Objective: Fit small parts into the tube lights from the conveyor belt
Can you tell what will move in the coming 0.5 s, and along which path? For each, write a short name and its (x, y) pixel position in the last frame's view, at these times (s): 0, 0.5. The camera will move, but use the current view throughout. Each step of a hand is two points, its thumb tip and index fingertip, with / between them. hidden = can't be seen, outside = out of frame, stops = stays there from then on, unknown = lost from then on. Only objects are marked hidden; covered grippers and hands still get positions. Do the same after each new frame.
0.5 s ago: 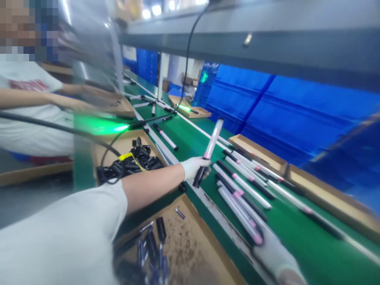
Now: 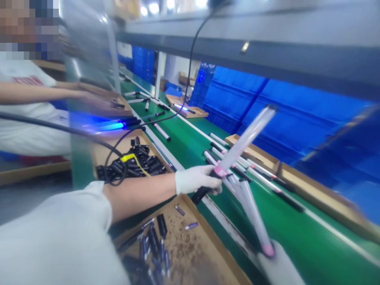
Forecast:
tube light with pink collar and black handle: (233, 156) (203, 150)
bunch of pink-collared tube lights: (256, 220) (274, 216)
left hand: (227, 187)/(224, 179) (237, 207)/(236, 176)
right hand: (260, 246)/(262, 241) (255, 235)/(273, 223)

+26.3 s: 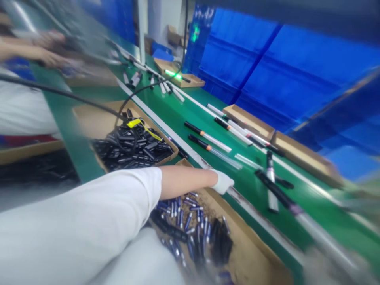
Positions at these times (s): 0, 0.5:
left hand: (222, 194)/(229, 191) (214, 236)/(226, 234)

